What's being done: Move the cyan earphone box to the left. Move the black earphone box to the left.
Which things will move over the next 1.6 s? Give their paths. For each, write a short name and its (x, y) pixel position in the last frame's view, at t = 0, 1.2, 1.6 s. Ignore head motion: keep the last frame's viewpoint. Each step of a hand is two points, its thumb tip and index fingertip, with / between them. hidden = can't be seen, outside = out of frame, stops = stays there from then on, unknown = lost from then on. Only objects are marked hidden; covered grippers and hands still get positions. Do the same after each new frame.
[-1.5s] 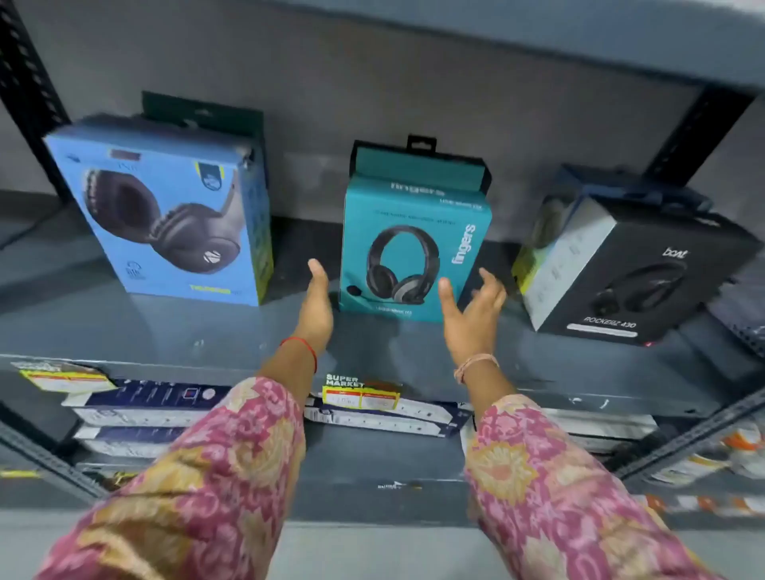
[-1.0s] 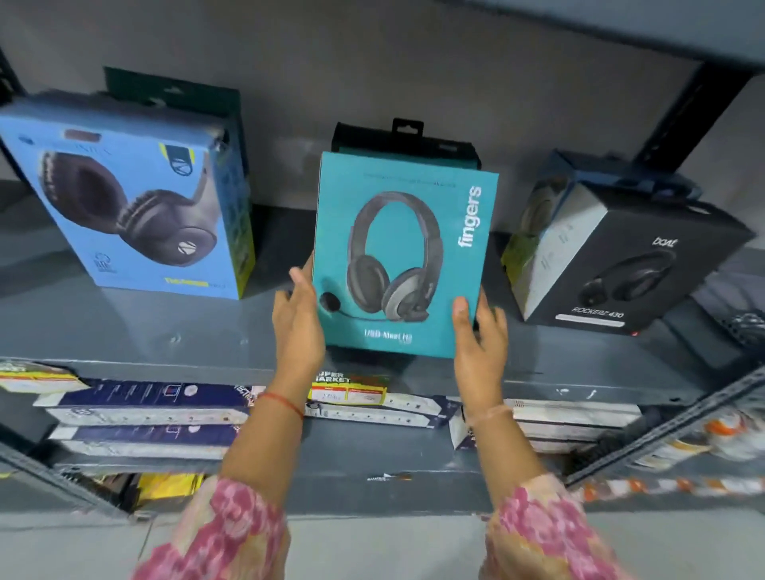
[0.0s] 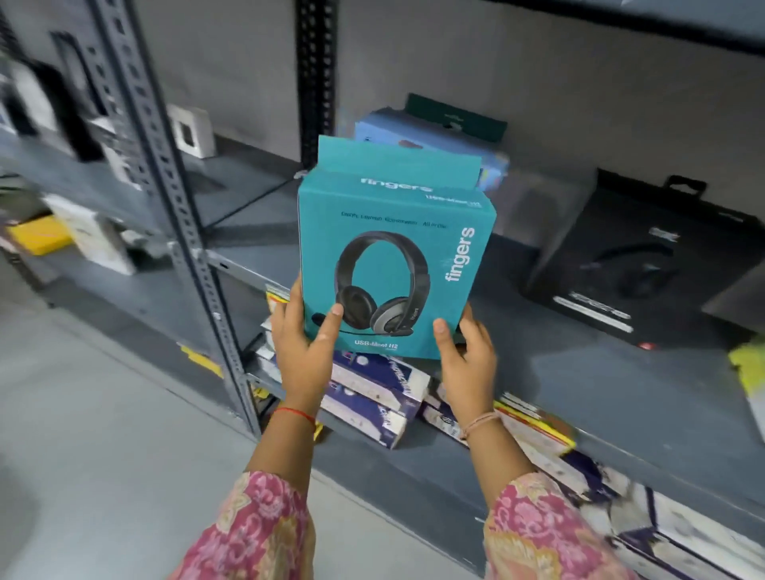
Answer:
cyan Fingers headset box: (388, 261) (275, 190) (275, 190)
left hand: (337, 301)/(310, 268) (284, 264)/(266, 252) (486, 328)/(475, 317)
right hand: (436, 319)/(447, 297) (334, 272)/(348, 263) (528, 356)/(534, 343)

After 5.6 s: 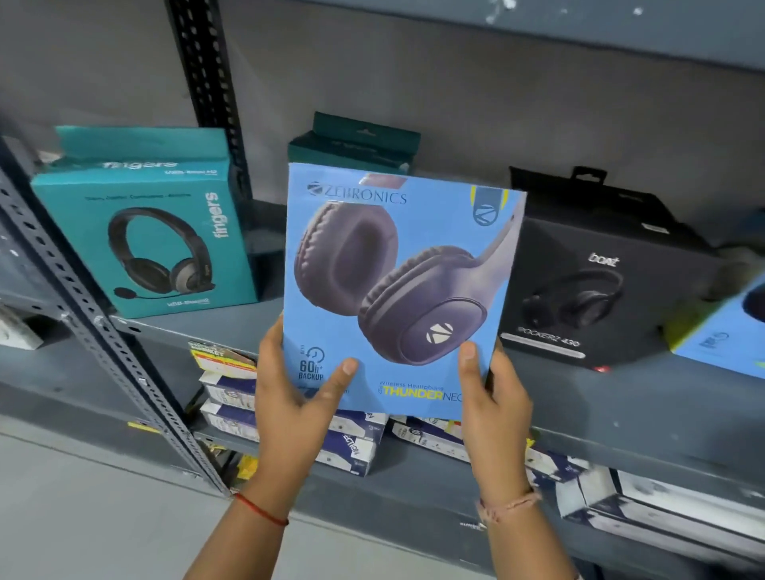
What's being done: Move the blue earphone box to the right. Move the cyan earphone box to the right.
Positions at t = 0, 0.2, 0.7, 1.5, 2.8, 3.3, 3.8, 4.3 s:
cyan Fingers headset box: (153, 231) (153, 231) hidden hidden (204, 236) (238, 247) (345, 236) (356, 235)
second cyan Fingers headset box: (356, 143) (356, 143) (356, 143) (356, 143) (356, 143) (356, 143) (356, 143) (379, 144)
blue Zebronics headphone box: (398, 291) (533, 328) outside outside hidden hidden hidden hidden
left hand: (355, 365)/(304, 310) (484, 411)/(417, 349) (748, 440)/(711, 383) (759, 408)/(720, 370) (83, 261)/(88, 245) (128, 259)/(137, 243) (294, 276)/(277, 230) (296, 288)/(310, 257)
right hand: (467, 348)/(460, 355) (597, 398)/(583, 408) outside outside (235, 258)/(252, 233) (270, 264)/(281, 236) (361, 287)/(388, 263) (354, 307)/(371, 266)

